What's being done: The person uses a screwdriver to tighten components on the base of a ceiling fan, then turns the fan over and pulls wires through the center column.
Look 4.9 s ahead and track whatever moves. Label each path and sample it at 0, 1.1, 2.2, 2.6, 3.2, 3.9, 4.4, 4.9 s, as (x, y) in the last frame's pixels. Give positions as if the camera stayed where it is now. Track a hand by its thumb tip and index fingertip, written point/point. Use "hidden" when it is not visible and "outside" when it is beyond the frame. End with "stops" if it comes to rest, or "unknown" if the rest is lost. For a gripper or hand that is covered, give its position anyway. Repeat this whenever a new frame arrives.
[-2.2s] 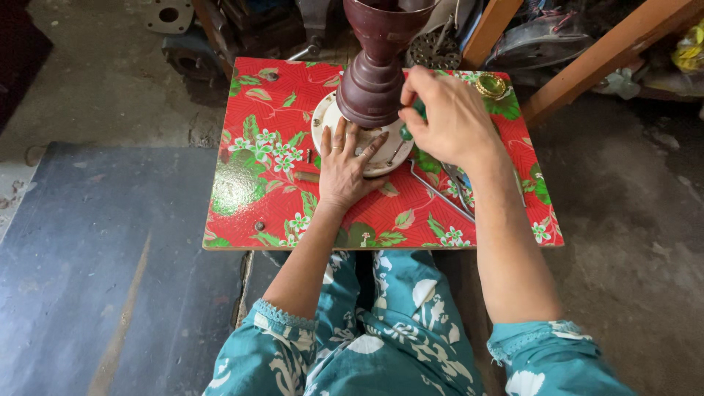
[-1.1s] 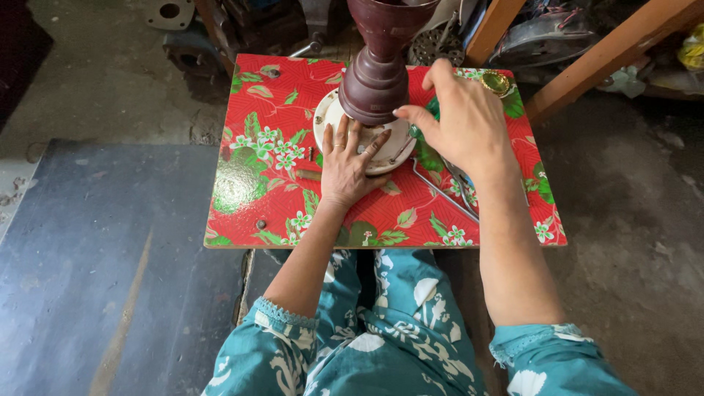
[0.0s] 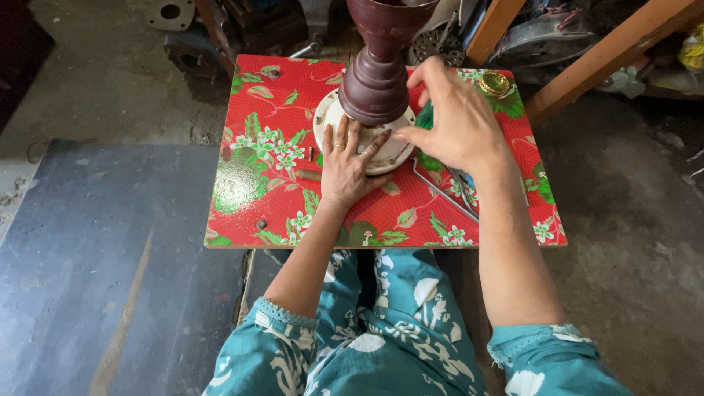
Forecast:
green-handled screwdriver: (421, 123) (442, 124) (388, 144) (389, 138) (388, 137) (385, 139) stops
small dark screw: hidden (394, 156) (355, 144) hidden hidden hidden (303, 162) (303, 162)
left hand: (388, 180)/(388, 130) (396, 164)/(388, 163) (362, 145)/(352, 146) (310, 140)/(308, 143) (306, 153)/(298, 151) (375, 173)/(325, 109) (384, 186)/(345, 142) (376, 175)/(323, 125)
right hand: (397, 136)/(418, 85) (444, 99)/(468, 87) (404, 145)/(419, 145) (397, 143)/(415, 145) (396, 143)/(413, 146) (390, 146)/(406, 143) stops

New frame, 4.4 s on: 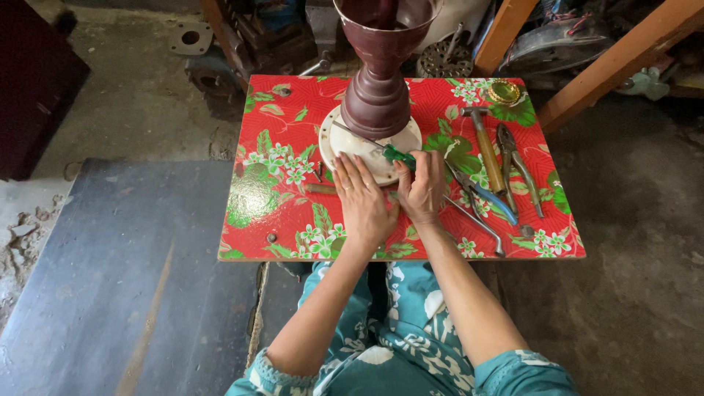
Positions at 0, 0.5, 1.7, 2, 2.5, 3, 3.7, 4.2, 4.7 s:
green-handled screwdriver: (389, 152) (388, 152) (388, 151) (388, 152) (388, 155) (409, 128) (403, 136) stops
left hand: (393, 196)/(352, 155) (385, 185)/(331, 140) (385, 185)/(329, 145) (390, 183)/(336, 151) (395, 183)/(352, 141) stops
right hand: (395, 159)/(411, 154) (396, 159)/(411, 154) (397, 159)/(412, 155) (395, 158)/(410, 155) (396, 162)/(411, 158) (436, 102)/(447, 100) (409, 99)/(412, 92) (422, 93)/(411, 108) (423, 81)/(409, 100)

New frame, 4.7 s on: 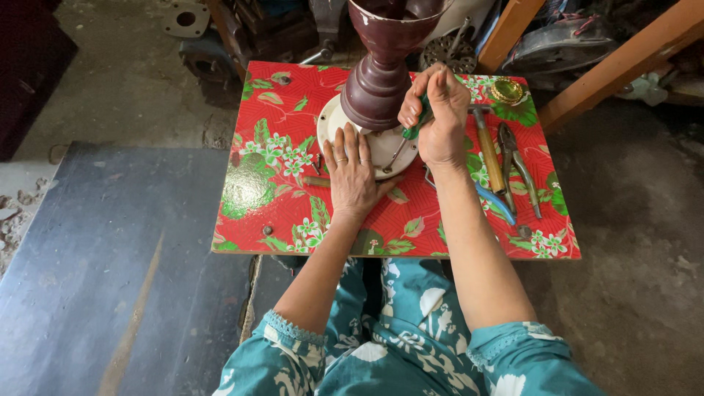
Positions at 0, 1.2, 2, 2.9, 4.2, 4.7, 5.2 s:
green-handled screwdriver: (410, 131) (407, 133) (405, 137) (405, 140) stops
right hand: (442, 74)/(423, 93) (436, 73)/(417, 96) (418, 75)/(414, 106) (405, 88)/(418, 113) (406, 78)/(410, 112) (402, 87)/(420, 118) (400, 95)/(423, 117)

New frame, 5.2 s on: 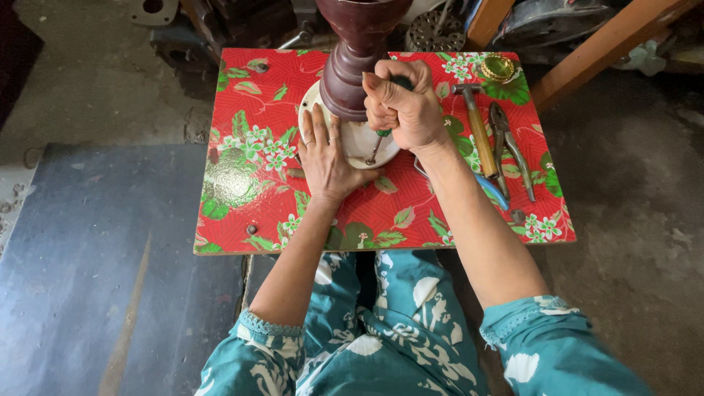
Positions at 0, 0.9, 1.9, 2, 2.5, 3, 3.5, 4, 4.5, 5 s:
green-handled screwdriver: (384, 132) (383, 132) (381, 130) (380, 126) (388, 120) (389, 116) (389, 119) (384, 122) (386, 121) (391, 123)
left hand: (377, 173)/(333, 109) (376, 172)/(333, 110) (375, 174)/(336, 107) (375, 173)/(336, 106) (379, 172)/(335, 108) (383, 173)/(332, 111) (381, 173)/(332, 108) (376, 172)/(335, 108) (378, 174)/(336, 107) (365, 61)/(355, 25)
right hand: (373, 77)/(401, 100) (368, 95)/(399, 105) (357, 91)/(387, 99) (357, 79)/(386, 95) (375, 65)/(401, 87) (384, 46)/(386, 70) (385, 54)/(391, 81) (368, 72)/(396, 91) (373, 79)/(393, 90) (380, 79)/(404, 90)

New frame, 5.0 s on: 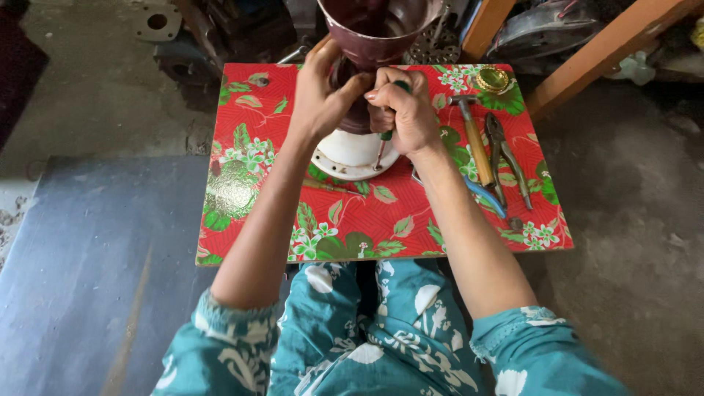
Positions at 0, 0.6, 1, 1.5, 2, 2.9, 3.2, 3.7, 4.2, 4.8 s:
green-handled screwdriver: (386, 134) (385, 134) (393, 130) (385, 126) (396, 132) (384, 134) (384, 132) (385, 136) (389, 136) (376, 149)
left hand: (361, 77)/(352, 44) (373, 75)/(368, 51) (382, 64)/(362, 46) (388, 50)/(365, 33) (393, 60)/(370, 31) (308, 72)/(298, 88) (330, 94)/(304, 101) (321, 85)/(305, 106) stops
right hand: (375, 94)/(397, 104) (371, 97)/(391, 107) (385, 83)/(402, 95) (402, 51)/(389, 96) (396, 68)/(405, 109) (400, 69)/(399, 105) (396, 67)/(398, 101) (391, 78)/(399, 105) (393, 88)/(406, 107) (389, 113)/(405, 121)

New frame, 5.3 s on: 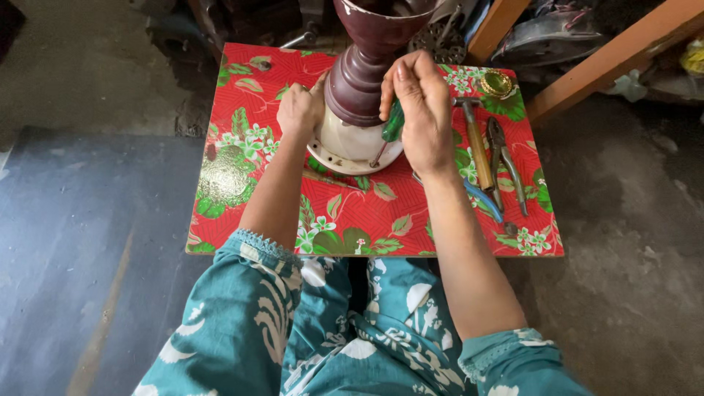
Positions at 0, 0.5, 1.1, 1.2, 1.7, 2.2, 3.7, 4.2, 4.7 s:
green-handled screwdriver: (392, 129) (393, 137) (397, 136) (395, 136) (393, 139) (395, 141) (407, 133) (399, 137) (396, 140)
right hand: (405, 66)/(392, 82) (425, 67)/(406, 109) (435, 57)/(413, 102) (433, 56)/(411, 103) (426, 58)/(406, 107) (429, 64)/(410, 113) (452, 50)/(434, 100) (429, 54)/(416, 103) (415, 59)/(408, 109)

